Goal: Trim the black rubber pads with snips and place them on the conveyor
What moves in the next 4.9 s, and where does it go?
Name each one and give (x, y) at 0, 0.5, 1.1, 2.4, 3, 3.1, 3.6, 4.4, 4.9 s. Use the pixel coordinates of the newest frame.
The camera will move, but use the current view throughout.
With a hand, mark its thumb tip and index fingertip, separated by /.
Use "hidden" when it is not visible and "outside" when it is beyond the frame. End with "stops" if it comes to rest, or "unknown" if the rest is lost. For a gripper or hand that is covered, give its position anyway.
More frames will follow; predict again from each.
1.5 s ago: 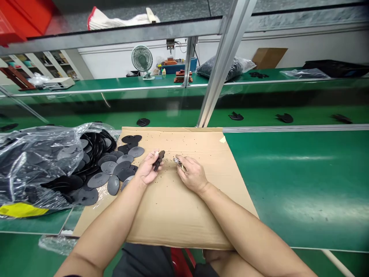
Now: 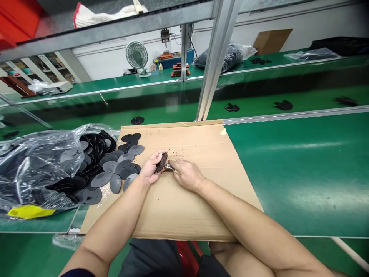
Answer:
metal snips: (170, 166) (175, 161) (140, 179) (141, 192) (138, 184) (139, 184) (142, 192) (173, 164) (178, 155)
stack of black rubber pads: (161, 162) (140, 152) (129, 145) (129, 149) (129, 147) (130, 147) (127, 147) (147, 152) (163, 160)
dark oval rubber pad: (130, 181) hidden hidden (136, 178) (136, 176) (136, 176) (135, 177) (170, 170) hidden
left hand: (165, 154)/(166, 151) (144, 150)/(147, 143) (124, 143)/(123, 139) (129, 143)/(125, 143) (126, 143)/(124, 143) (126, 143)/(124, 143) (123, 143)/(120, 143) (149, 149)/(146, 144) (161, 156)/(163, 151)
right hand: (176, 170)/(168, 163) (174, 163)/(172, 155) (143, 181)/(137, 178) (140, 196)/(136, 189) (136, 189)/(135, 178) (137, 189)/(136, 180) (141, 195)/(136, 186) (172, 171)/(171, 163) (167, 157)/(170, 151)

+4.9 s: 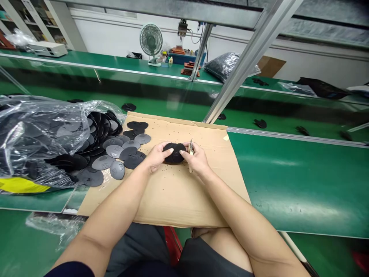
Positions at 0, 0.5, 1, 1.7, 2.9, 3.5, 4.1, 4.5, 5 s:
stack of black rubber pads: (174, 153) (174, 149) (171, 149) (168, 147) (165, 137) (165, 110) stops
dark oval rubber pad: (142, 138) (142, 138) (142, 138) (142, 138) (142, 138) (149, 137) (154, 135) (165, 150) (171, 153)
left hand: (176, 149)/(175, 144) (178, 151)/(174, 143) (178, 151)/(175, 144) (175, 147)/(171, 142) (165, 136)/(160, 129) (158, 137)/(158, 129) (156, 134)/(155, 132) (168, 144)/(165, 143) (172, 148)/(171, 144)

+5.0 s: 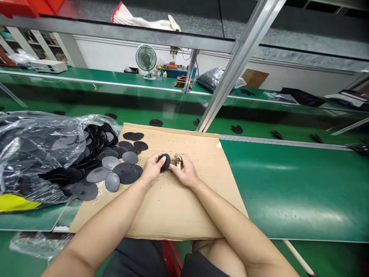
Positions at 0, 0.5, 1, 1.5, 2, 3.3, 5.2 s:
metal snips: (179, 162) (177, 162) (176, 162) (176, 162) (175, 163) (176, 162) (166, 134)
dark oval rubber pad: (164, 162) (157, 159) (158, 160) (154, 161) (156, 160) (157, 161) (152, 158)
stack of black rubber pads: (197, 122) (197, 122) (197, 122) (197, 122) (197, 122) (197, 122) (141, 128)
left hand: (166, 158)/(165, 153) (148, 146)/(163, 151) (156, 152)/(165, 151) (155, 150)/(164, 150) (159, 158)/(164, 152) (162, 157)/(164, 152) (157, 146)/(161, 153)
right hand: (171, 165)/(175, 159) (170, 165)/(173, 159) (169, 166)/(173, 160) (169, 166)/(173, 159) (169, 166)/(172, 159) (170, 166)/(173, 159) (163, 137)/(161, 129)

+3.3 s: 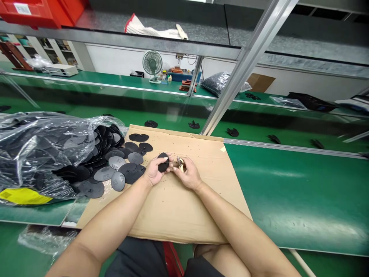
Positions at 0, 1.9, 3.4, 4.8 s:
metal snips: (181, 164) (172, 136) (187, 165) (189, 165)
stack of black rubber pads: (194, 125) (161, 132) (170, 165) (174, 162)
left hand: (168, 159)/(169, 154) (163, 148)/(166, 155) (170, 158)/(168, 156) (173, 161)/(167, 159)
right hand: (175, 168)/(178, 161) (169, 139)/(168, 131) (184, 168)/(183, 159) (180, 166)/(180, 162)

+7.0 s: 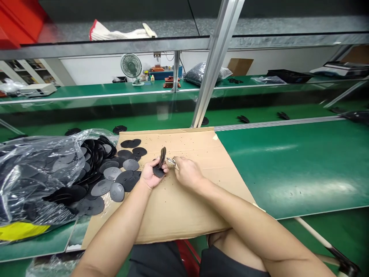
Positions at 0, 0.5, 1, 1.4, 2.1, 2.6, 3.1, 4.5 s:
metal snips: (172, 163) (184, 156) (185, 157) (180, 160) (188, 156) (187, 157) (188, 156) (183, 163)
dark oval rubber pad: (158, 172) (160, 168) (163, 176) (164, 168) (172, 160) (173, 159) (173, 154) hidden
stack of black rubber pads: (163, 157) (171, 160) (174, 161) (162, 155) (159, 156) (159, 156) (156, 154) (168, 162)
left hand: (162, 158)/(161, 159) (166, 156)/(165, 158) (171, 162)/(169, 153) (164, 155)/(164, 155) (160, 153)/(157, 158) (162, 155)/(160, 153) (162, 156)/(157, 153) (171, 164)/(171, 158)
right hand: (177, 167)/(174, 164) (175, 159)/(176, 156) (177, 162)/(176, 157) (172, 161)/(173, 158) (177, 157)/(180, 153) (177, 157)/(178, 154) (177, 156)/(180, 149) (171, 162)/(177, 162)

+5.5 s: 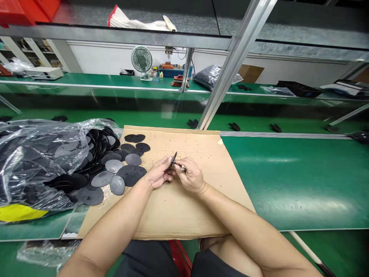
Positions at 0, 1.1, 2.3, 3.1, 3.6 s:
metal snips: (183, 169) (190, 161) (191, 162) (180, 164) (178, 164)
stack of black rubber pads: (172, 161) (149, 118) (144, 123) stops
stack of black rubber pads: (193, 123) (193, 123) (182, 127) (161, 161) (162, 161)
left hand: (172, 158)/(175, 160) (154, 124)/(154, 115) (179, 125)/(173, 117) (165, 154)/(162, 149) (165, 156)/(163, 150)
right hand: (176, 166)/(173, 164) (181, 160)/(186, 159) (180, 161)/(187, 157) (176, 164)/(176, 156) (175, 165)/(175, 157)

